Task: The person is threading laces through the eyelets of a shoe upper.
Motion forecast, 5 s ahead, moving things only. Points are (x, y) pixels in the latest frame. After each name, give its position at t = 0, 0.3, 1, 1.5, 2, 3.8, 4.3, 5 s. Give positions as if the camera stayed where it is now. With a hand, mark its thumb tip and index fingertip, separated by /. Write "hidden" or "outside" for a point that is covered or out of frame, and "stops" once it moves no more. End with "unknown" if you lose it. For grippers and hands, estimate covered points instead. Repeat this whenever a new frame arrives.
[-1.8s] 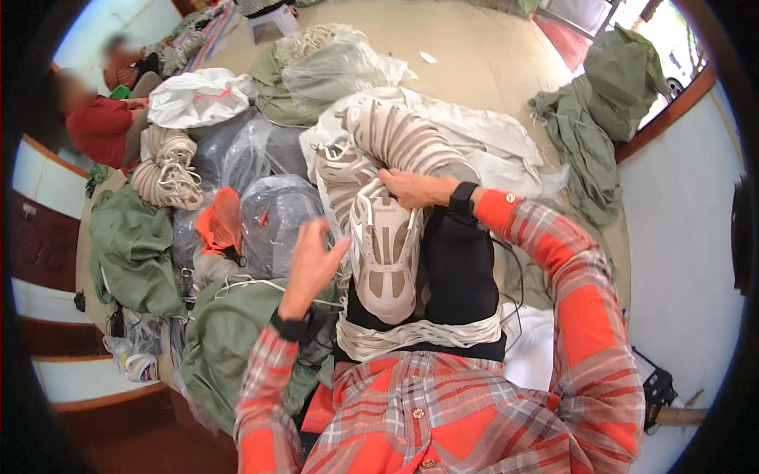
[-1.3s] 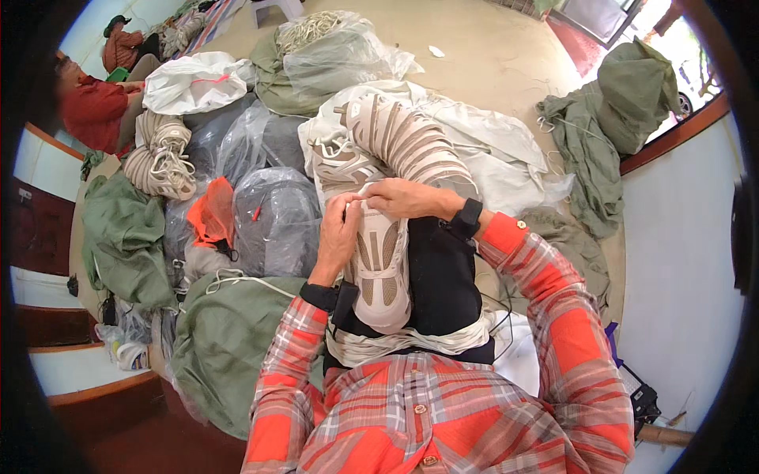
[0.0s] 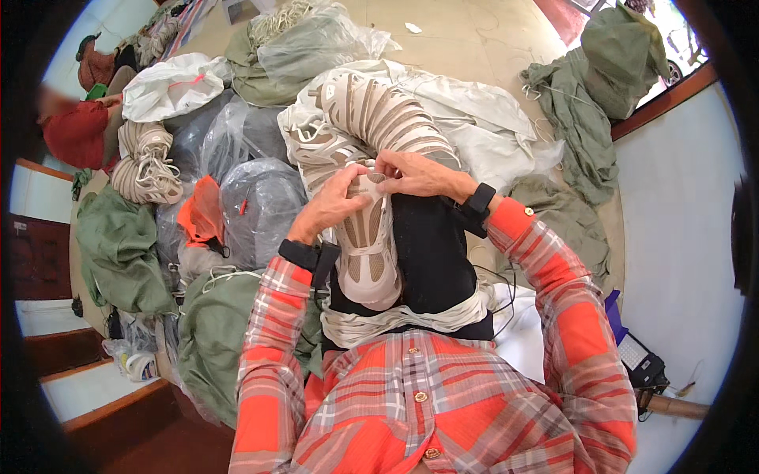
beige and white shoe upper: (366, 237) (376, 236) (354, 238) (367, 237) (370, 237) (364, 210) stops
white shoelace: hidden hidden hidden hidden hidden (446, 244) (454, 200) (375, 231)
left hand: (366, 198)/(367, 173) (377, 204)/(379, 183) (362, 208)/(356, 182) (373, 203)/(366, 175) (350, 211)/(331, 185) unknown
right hand: (383, 190)/(384, 174) (401, 194)/(396, 188) (380, 200)/(366, 186) (382, 168)/(377, 142) (365, 185)/(359, 171) (526, 233)/(525, 231) (494, 200)/(486, 184) (396, 228)/(394, 226)

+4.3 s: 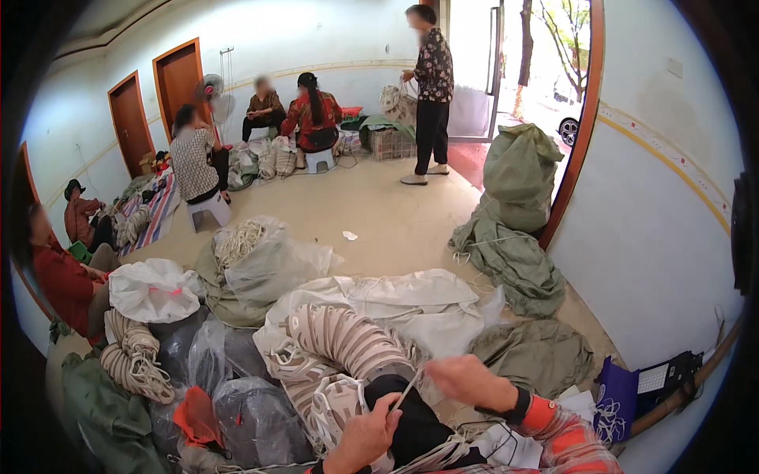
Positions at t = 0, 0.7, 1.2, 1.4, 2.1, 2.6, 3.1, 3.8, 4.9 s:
white shoelace: (406, 392) (358, 427) (358, 430) (356, 427) (357, 433) (356, 435) (355, 432) (359, 441) (360, 435)
left hand: (402, 420)/(400, 403) (343, 426)/(342, 423) (349, 431)/(344, 424) (348, 429)/(343, 421) (349, 434)/(345, 428) (346, 435)/(346, 430) (350, 436)/(346, 431) (352, 442)/(350, 438) (354, 435)/(349, 434)
right hand: (435, 381)/(425, 373) (373, 421)/(372, 419) (373, 427)/(371, 424) (374, 429)/(368, 424) (372, 432)/(368, 430) (359, 428)/(358, 424) (371, 435)/(364, 424) (371, 435)/(367, 429) (369, 427)/(370, 423)

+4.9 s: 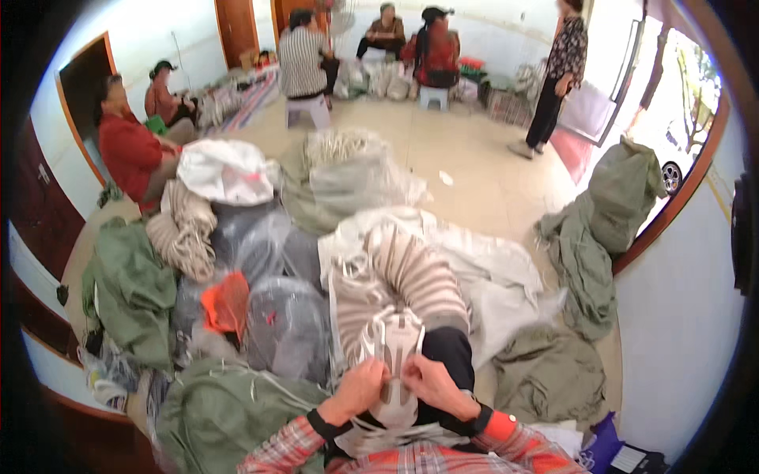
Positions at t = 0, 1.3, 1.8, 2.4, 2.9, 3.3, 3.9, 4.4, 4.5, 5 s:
beige and white shoe upper: (394, 365) (412, 358) stops
white shoelace: (395, 378) (398, 370) (404, 370) (447, 373) (478, 372) (479, 373) (472, 372) (469, 370) (453, 375) (427, 372)
left hand: (388, 375)/(384, 372) (126, 297)/(131, 296) (245, 341)/(256, 335) (391, 359)/(389, 360) (373, 372)/(373, 367) (383, 377)/(382, 371) stops
right hand: (409, 373)/(411, 369) (563, 363)/(550, 351) (506, 365)/(497, 362) (514, 369)/(501, 360) (577, 329)/(568, 330) (580, 330)/(574, 325) (564, 327)/(556, 323) (555, 332)/(546, 327) (554, 332)/(545, 327) (545, 335)/(535, 329)

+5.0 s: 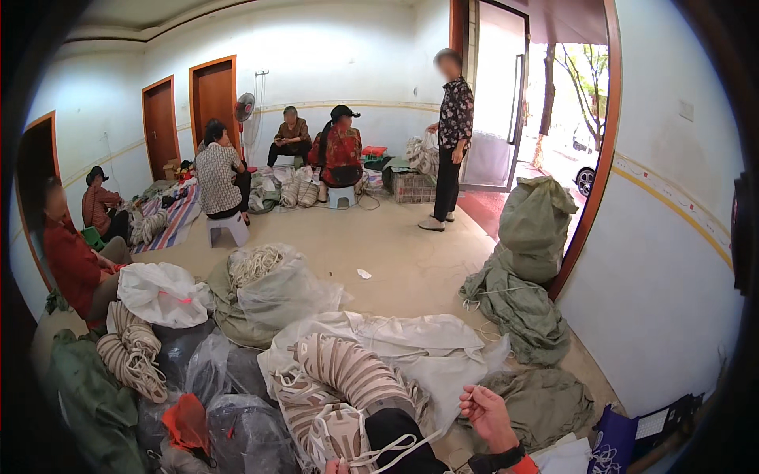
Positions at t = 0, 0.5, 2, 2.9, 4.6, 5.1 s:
beige and white shoe upper: (342, 441) (342, 441) (342, 441) (344, 458) stops
white shoelace: (379, 453) (376, 455) (380, 460) (370, 444) (347, 463) (349, 455)
left hand: (345, 466)/(342, 462) (349, 469)/(345, 462) (370, 441)/(370, 439) outside (155, 450)/(165, 458) (311, 448)/(316, 451)
right hand: (478, 390)/(467, 389) (458, 401)/(447, 402) (373, 436)/(368, 433) (501, 261)/(485, 254) unknown

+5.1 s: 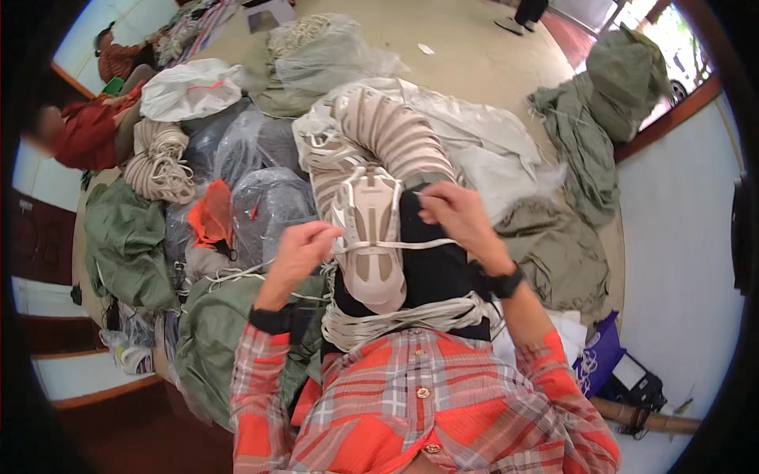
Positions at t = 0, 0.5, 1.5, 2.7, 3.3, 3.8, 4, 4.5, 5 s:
beige and white shoe upper: (371, 237) (379, 238) (377, 241) (382, 233) (383, 239) (374, 249) (373, 247) (380, 229) (391, 238)
white shoelace: (377, 245) (393, 256) (395, 255) (399, 257) (380, 237) (377, 241) (376, 240) (362, 231) (388, 252)
left hand: (334, 232)/(340, 236) (381, 250)/(391, 246) (378, 256)/(394, 244) (401, 246)/(400, 238) (333, 206)/(340, 216) (325, 222)/(334, 225) (323, 221)/(332, 223) (126, 125)/(132, 116) (377, 244)/(383, 234)
right hand: (428, 198)/(423, 201) (406, 260)/(407, 253) (401, 248)/(406, 252) (405, 243)/(401, 252) (416, 266)/(421, 261) (407, 276)/(415, 272) (411, 274)/(418, 272) (396, 267)/(399, 268) (401, 268)/(400, 272)

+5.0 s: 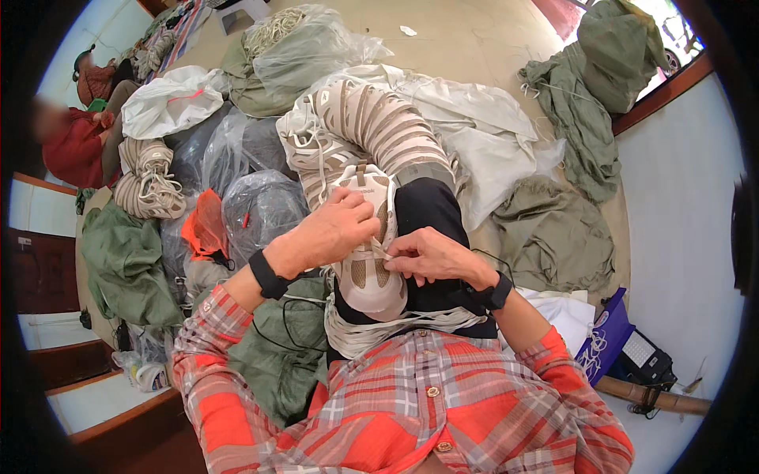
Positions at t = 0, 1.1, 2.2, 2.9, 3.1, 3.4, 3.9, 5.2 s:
beige and white shoe upper: (371, 245) (343, 258) outside outside outside outside (272, 263) (351, 187)
white shoelace: (378, 250) (298, 280) hidden (314, 233) (307, 273) (267, 337) (357, 256) (356, 246)
left hand: (366, 242)/(370, 231) (380, 270)/(333, 243) (292, 281)/(291, 294) (201, 343)/(202, 344) (192, 248)/(191, 246) (185, 240)/(186, 228) (349, 259)/(346, 256) (361, 266)/(353, 266)
right hand: (393, 266)/(393, 269) (342, 197)/(340, 189) (291, 272)/(302, 268) (387, 168)/(397, 185) (350, 255)/(362, 266) (330, 368)/(324, 361) (378, 263)/(378, 251) (369, 260)/(356, 253)

